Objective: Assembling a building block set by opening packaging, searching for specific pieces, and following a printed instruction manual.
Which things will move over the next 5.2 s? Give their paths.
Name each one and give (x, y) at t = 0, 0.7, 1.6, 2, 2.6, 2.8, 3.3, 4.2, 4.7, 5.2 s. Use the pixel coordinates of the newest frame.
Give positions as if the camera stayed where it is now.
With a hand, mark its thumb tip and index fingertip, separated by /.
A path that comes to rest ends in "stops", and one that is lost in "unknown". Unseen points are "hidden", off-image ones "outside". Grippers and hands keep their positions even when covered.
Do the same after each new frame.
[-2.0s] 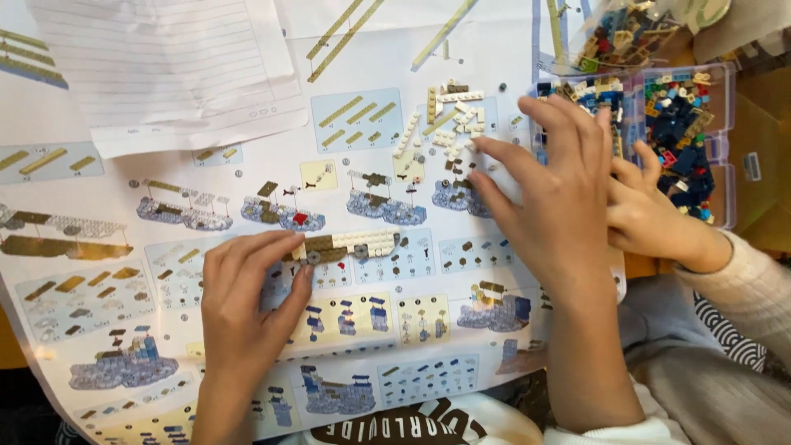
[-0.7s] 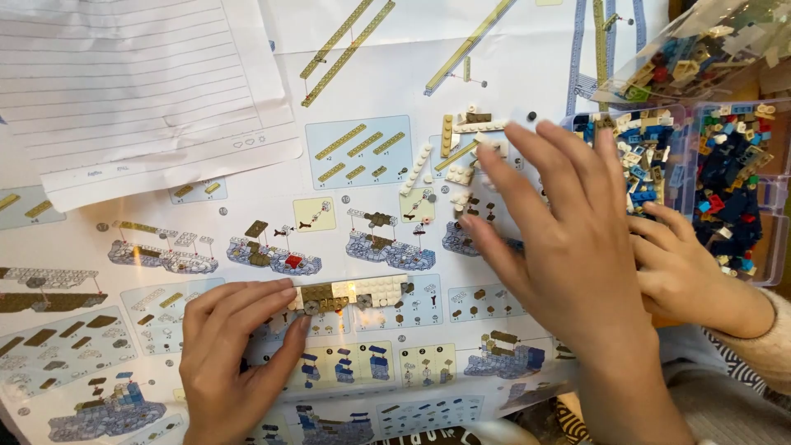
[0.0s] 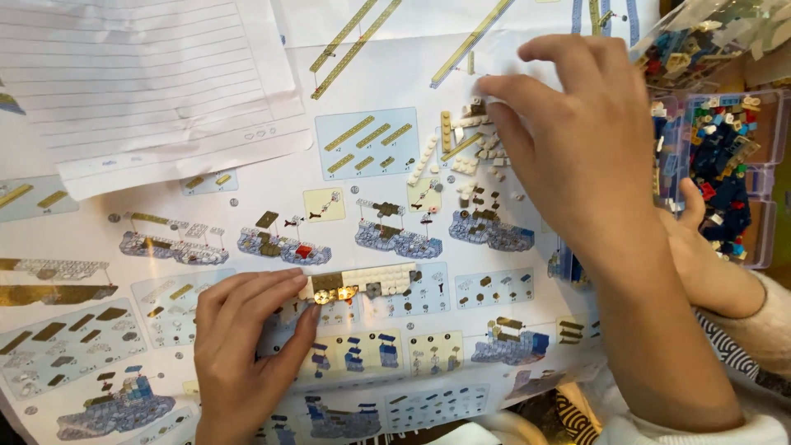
large printed instruction sheet: (303, 229) (303, 229) (303, 229) (303, 229) (303, 229) (303, 229) (303, 229) (303, 229) (303, 229) (326, 242)
long narrow white plate: (424, 158) (424, 158) (424, 158) (424, 158) (424, 153) (414, 152) (422, 156) (404, 179) stops
tiny white block: hidden (485, 137) (493, 183) (496, 200) hidden hidden hidden hidden hidden hidden
left hand: (313, 305)/(302, 277) (313, 306)/(300, 279) (319, 302)/(308, 278) (340, 318)/(328, 275) (418, 170)/(421, 140) (396, 167)/(408, 140) (415, 161)/(429, 128) (160, 240)/(198, 181) outside outside
right hand: (496, 97)/(488, 82) (497, 133)/(507, 131) (503, 210)/(511, 197) (502, 198)/(509, 193) (586, 216)/(580, 198) (597, 218)/(588, 205) (587, 221)/(582, 208) (548, 228)/(546, 207) (424, 296)/(420, 262) (396, 292)/(393, 266)

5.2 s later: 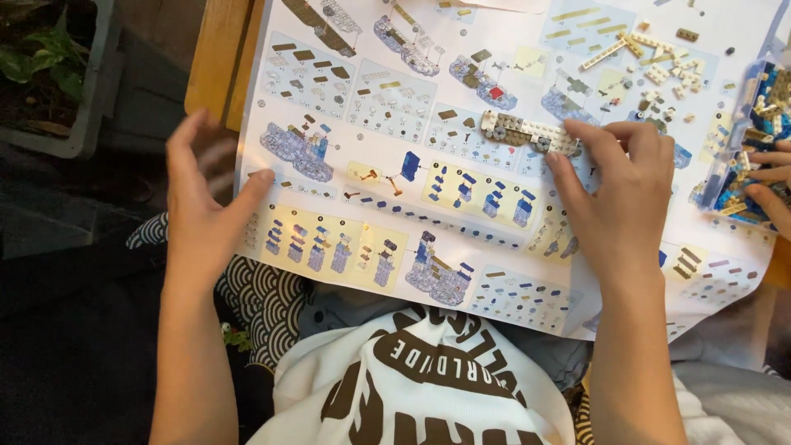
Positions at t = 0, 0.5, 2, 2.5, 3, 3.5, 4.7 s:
white and brown block assembly: (530, 135) (646, 102) (528, 150) (530, 149) (529, 152) stops
lined notepaper: (501, 5) hidden outside outside outside outside outside
left hand: (264, 174)/(208, 113) (265, 180)/(251, 136) outside outside outside (529, 54)/outside (660, 80)/(662, 87)
right hand: (556, 152)/(569, 124) (665, 141)/(681, 130) (562, 175)/(579, 145) (567, 176)/(587, 142) (569, 176)/(582, 148) (579, 181)/(599, 145) (663, 125)/(673, 119)

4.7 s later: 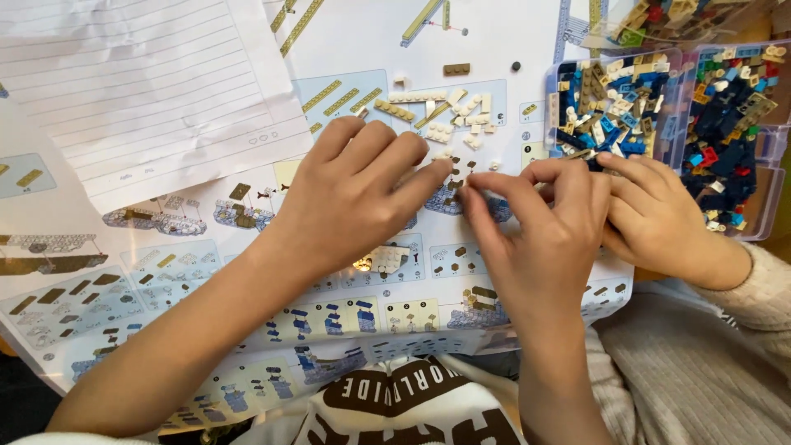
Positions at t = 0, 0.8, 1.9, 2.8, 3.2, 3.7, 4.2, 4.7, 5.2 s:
white and brown block assembly: (381, 260) (381, 260) (381, 260) (326, 250) (321, 265) (299, 294) (300, 334) (301, 322) (300, 328)
long narrow white plate: (366, 136) (366, 136) (346, 128) (337, 135) stops
left hand: (430, 156)/(439, 161) (330, 85)/(318, 87) (318, 120)/(327, 93) (297, 281)/(268, 230) (288, 296)/(261, 286) (238, 364)/(244, 317) (252, 377)/(255, 332) (253, 364)/(254, 322) (247, 365)/(249, 322)
right hand: (471, 179)/(476, 174) (444, 152)/(449, 141) (448, 103)/(464, 105) (321, 234)/(320, 247) (319, 256)/(316, 264) (297, 283)/(294, 296) (267, 339)/(263, 346) (266, 327)/(263, 325) (257, 339)/(245, 336)

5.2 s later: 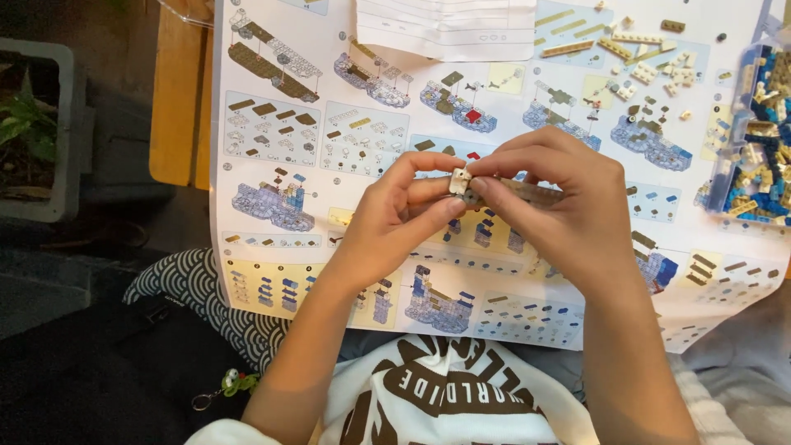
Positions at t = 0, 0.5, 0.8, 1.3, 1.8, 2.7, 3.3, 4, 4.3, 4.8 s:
white and brown block assembly: (504, 192) (488, 195) (488, 195) (494, 198) (493, 195) (496, 192) (487, 185) (479, 200) (480, 199) (489, 179)
tiny white block: (465, 176) (466, 173) (470, 168) (467, 167) (466, 164) (459, 162) (453, 173) (441, 196) (445, 196) (443, 157)
left hand: (456, 204)/(464, 169) (454, 202)/(465, 168) (456, 200)/(465, 159) (455, 199)/(464, 161) (454, 195)/(463, 157) (448, 191)/(456, 153) (440, 193)/(448, 163) (427, 199)/(440, 188) (428, 201)/(441, 187) (438, 181)/(445, 147)
right hand: (477, 179)/(473, 169) (472, 177)/(474, 169) (474, 176)/(474, 170) (472, 169)/(476, 171) (473, 167)/(476, 164) (462, 165)/(462, 160) (458, 177)/(460, 165) (444, 188)/(451, 184) (449, 185)/(454, 187) (576, 65)/(590, 30)

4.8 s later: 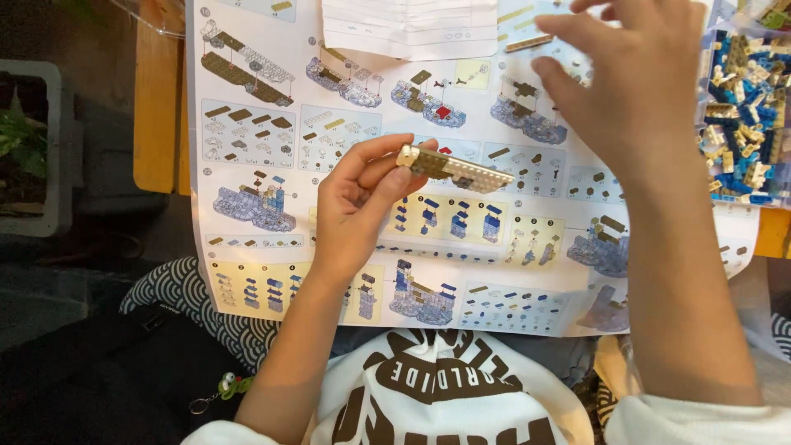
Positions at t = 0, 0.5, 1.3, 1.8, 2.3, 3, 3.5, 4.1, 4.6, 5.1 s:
white and brown block assembly: (455, 169) (452, 158) (456, 165) (454, 169) (448, 172) (442, 182) (446, 186) (455, 185) (448, 187) (448, 191)
long narrow white plate: (529, 43) (507, 80) (425, 154) (422, 160) (417, 164) (419, 172) (426, 176) (427, 179) stops
left hand: (406, 174)/(412, 141) (404, 167)/(409, 132) (407, 168)/(414, 142) (409, 171)/(412, 148) (418, 171)/(411, 153) (412, 177)/(410, 157) (413, 181)/(406, 151) (414, 182)/(408, 144) (413, 184)/(409, 163) (414, 188)/(411, 175)
right hand: (537, 58)/(545, 23) (508, 74)/(506, 79) (433, 152)/(436, 144) (433, 159)/(430, 151) (430, 167)/(431, 155) (433, 178)/(442, 171) (433, 185)/(445, 184) (437, 185)/(439, 171) (434, 185)/(440, 175) (434, 185)/(438, 183)

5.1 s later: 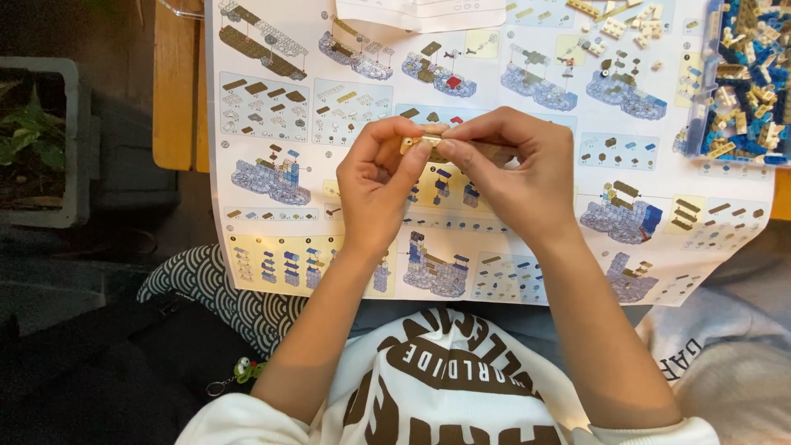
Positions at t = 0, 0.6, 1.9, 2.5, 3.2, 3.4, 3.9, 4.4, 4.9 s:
white and brown block assembly: (457, 150) (480, 152) (513, 181) (493, 138) (491, 136) (491, 137) (487, 141) (481, 142) (466, 138)
long narrow white plate: (436, 141) (459, 147) (497, 177) (473, 130) (471, 130) (470, 129) (462, 133) (456, 132) (440, 128)
short white plate: hidden hidden hidden hidden hidden (638, 19) (498, 132) (492, 132) (475, 129)
left hand: (424, 147)/(421, 134) (441, 160)/(447, 137) (487, 186)/(490, 166) (468, 139)/(466, 128) (464, 139)/(457, 132) (465, 138)/(458, 131) (468, 140)/(478, 124) (464, 136)/(473, 123) (447, 127)/(462, 121)
right hand: (443, 143)/(448, 143) (469, 157)/(479, 152) (500, 183)/(512, 166) (678, 22)/(697, 6) (634, 10)/(663, 17) (636, 1)/(660, 7) (517, 136)/(523, 127) (517, 129)/(518, 125) (496, 130)/(499, 125)

